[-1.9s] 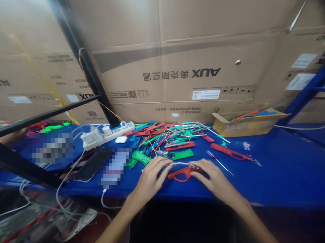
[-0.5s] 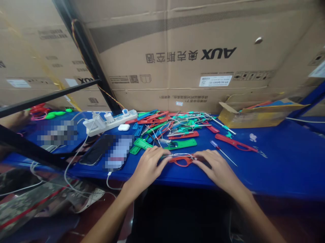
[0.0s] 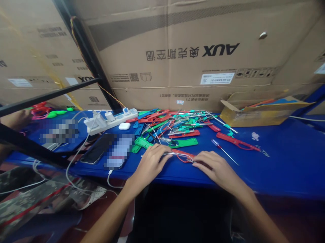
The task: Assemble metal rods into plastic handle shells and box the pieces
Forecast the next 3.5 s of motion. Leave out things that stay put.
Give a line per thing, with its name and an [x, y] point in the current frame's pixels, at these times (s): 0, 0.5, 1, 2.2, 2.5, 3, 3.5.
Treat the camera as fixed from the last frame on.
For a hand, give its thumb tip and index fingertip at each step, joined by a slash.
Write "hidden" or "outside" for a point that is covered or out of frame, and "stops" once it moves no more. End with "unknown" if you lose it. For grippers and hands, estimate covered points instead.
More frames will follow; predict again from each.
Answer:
red plastic handle shell: [190, 159] [191, 159] [194, 165] [196, 164] stops
metal rod with teal collar: [159, 153] [160, 152] [162, 159] [163, 163] stops
left hand: [172, 155]/[173, 154] [174, 153]/[174, 153] [178, 163]/[176, 162] stops
right hand: [194, 165]/[193, 163] [197, 162]/[194, 163] [201, 166]/[197, 168] [204, 169]/[195, 162] [204, 170]/[194, 164] [203, 172]/[194, 163] [203, 170]/[196, 166]

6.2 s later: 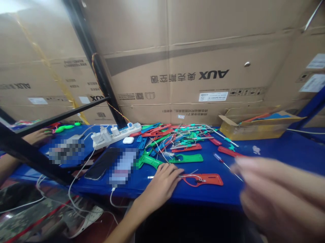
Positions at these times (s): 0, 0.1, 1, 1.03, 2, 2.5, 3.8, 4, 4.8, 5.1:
teal plastic trigger piece: hidden hidden hidden hidden [193, 136] [189, 140] [190, 177] [192, 180] [189, 179] [192, 178]
left hand: [181, 179]/[185, 172] [181, 179]/[185, 171] [178, 133]/[179, 133] [178, 133]/[179, 134] [181, 138]/[182, 136] [192, 145]/[195, 134] [186, 174]/[190, 174] [188, 177]/[189, 177] [187, 177]/[184, 178] [189, 176]/[185, 179]

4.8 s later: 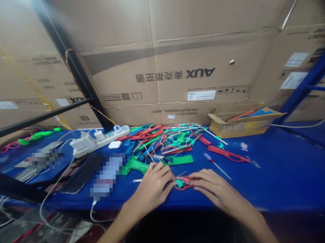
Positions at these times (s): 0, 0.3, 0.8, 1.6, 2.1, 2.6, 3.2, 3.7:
metal rod with teal collar: [154, 180] [155, 179] [155, 181] [157, 179] [157, 178] [156, 180] [159, 174] [158, 175]
teal plastic trigger piece: [179, 183] [182, 182] [184, 183] [185, 182] [185, 182] [185, 181] [184, 179] [185, 179]
left hand: [176, 182]/[173, 183] [179, 180]/[175, 183] [181, 180]/[178, 182] [181, 177]/[178, 180] [182, 179]/[178, 180] [182, 177]/[179, 179] [181, 181]/[183, 177] [172, 177]/[175, 176]

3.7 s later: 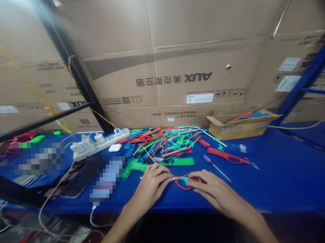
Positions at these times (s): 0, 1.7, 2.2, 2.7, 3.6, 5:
left hand: [172, 179]/[175, 178] [160, 160]/[160, 159] [164, 159]/[165, 158] [165, 147]/[166, 146] [166, 139]/[163, 139] [180, 148]/[179, 146]
right hand: [197, 191]/[183, 183] [199, 182]/[192, 179] [241, 146]/[241, 148] unknown

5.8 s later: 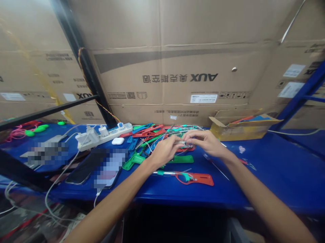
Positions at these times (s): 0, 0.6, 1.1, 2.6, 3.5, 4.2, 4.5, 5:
clear lighter fuel tank: [185, 143] [182, 140] [182, 141] [198, 178] [198, 181] stops
left hand: [181, 144]/[182, 142] [181, 142]/[182, 139] [179, 142]/[187, 129] [185, 178]/[188, 180] [186, 179]/[188, 182] [188, 180]/[188, 183] stops
right hand: [186, 141]/[185, 144] [188, 136]/[182, 129] [179, 144]/[175, 147] [197, 181]/[192, 179] [197, 185]/[192, 181] stops

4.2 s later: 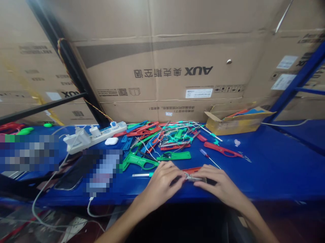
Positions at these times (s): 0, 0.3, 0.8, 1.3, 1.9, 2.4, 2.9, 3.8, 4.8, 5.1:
clear lighter fuel tank: [196, 179] [197, 179] [197, 179] [197, 179] [197, 175] [195, 173] [195, 175] [196, 173] [195, 172] [197, 168]
left hand: [185, 178]/[186, 180] [185, 179]/[186, 180] [186, 179]/[188, 180] [186, 179]/[187, 180] [184, 176]/[185, 178] [186, 180]/[187, 180] [185, 180]/[187, 179] [182, 180]/[183, 173] [169, 176]/[168, 176] [170, 176]/[169, 176]
right hand: [195, 184]/[190, 178] [195, 184]/[189, 178] [195, 183]/[189, 178] [196, 183]/[189, 178] [198, 179]/[197, 170] [202, 173]/[196, 166] [201, 174]/[200, 173] [199, 174]/[195, 171] [199, 174]/[195, 171] [199, 171]/[197, 168]

